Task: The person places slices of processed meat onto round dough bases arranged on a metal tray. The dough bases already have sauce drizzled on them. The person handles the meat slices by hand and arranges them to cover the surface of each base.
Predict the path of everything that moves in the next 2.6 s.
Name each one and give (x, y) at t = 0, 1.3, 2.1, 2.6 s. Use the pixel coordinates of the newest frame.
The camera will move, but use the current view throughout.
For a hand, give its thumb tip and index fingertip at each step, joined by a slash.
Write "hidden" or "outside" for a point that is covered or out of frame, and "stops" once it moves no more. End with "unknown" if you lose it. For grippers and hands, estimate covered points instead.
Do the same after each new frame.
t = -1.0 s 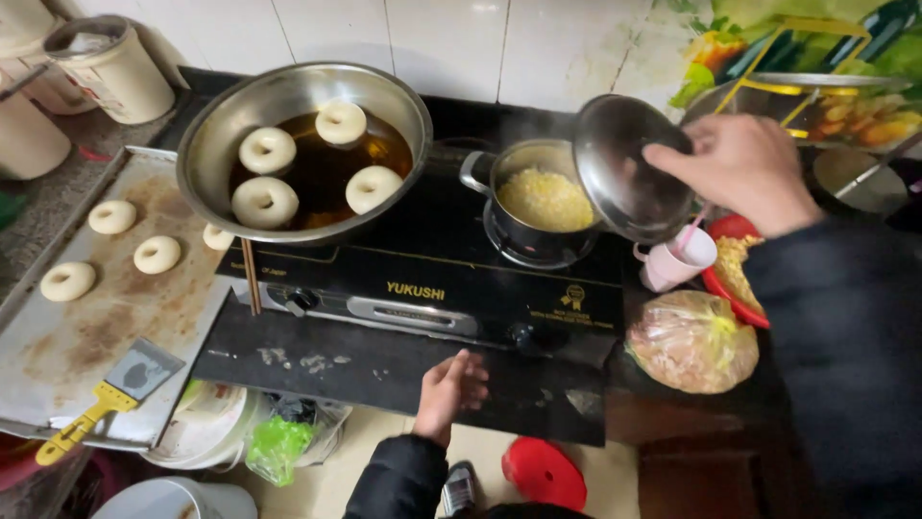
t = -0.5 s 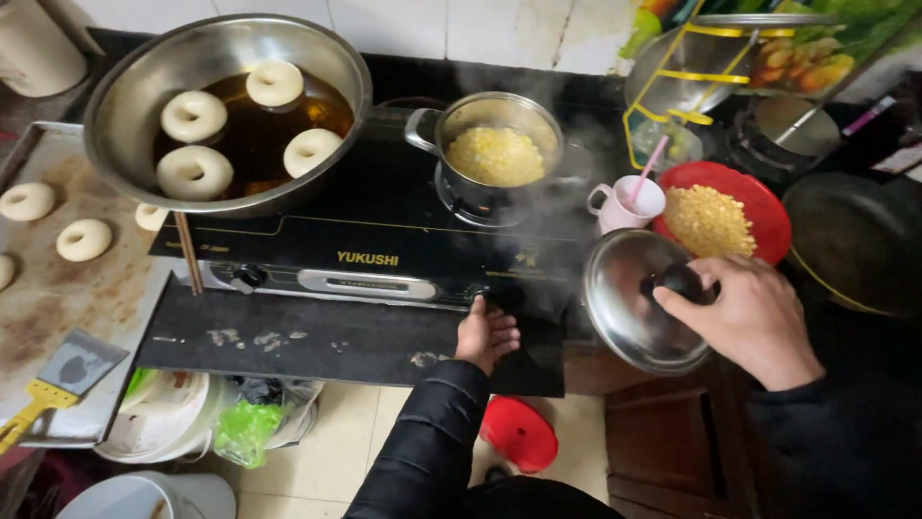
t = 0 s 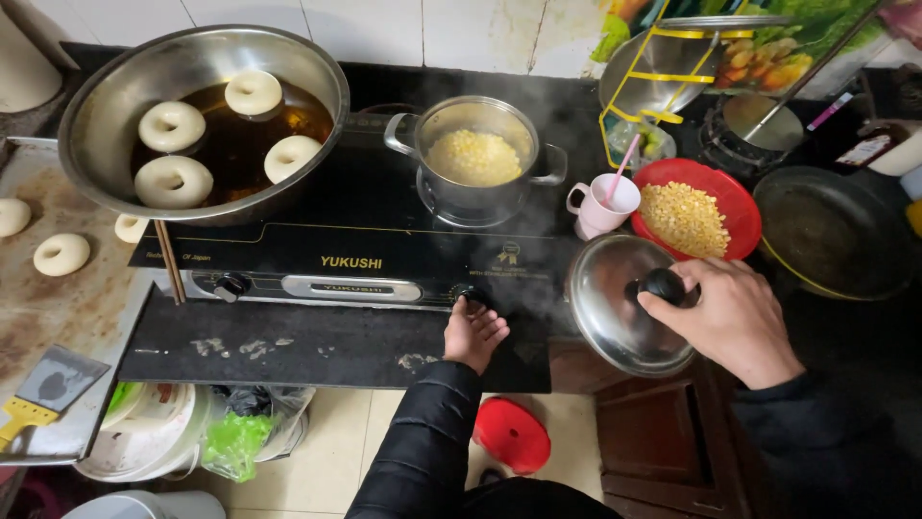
steel pot lid with black knob: (635, 304) (621, 308) (596, 212) (552, 164)
right hand: (646, 300)/(672, 287) (620, 301)/(651, 275) (599, 201)/(632, 183) (553, 143)/(588, 141)

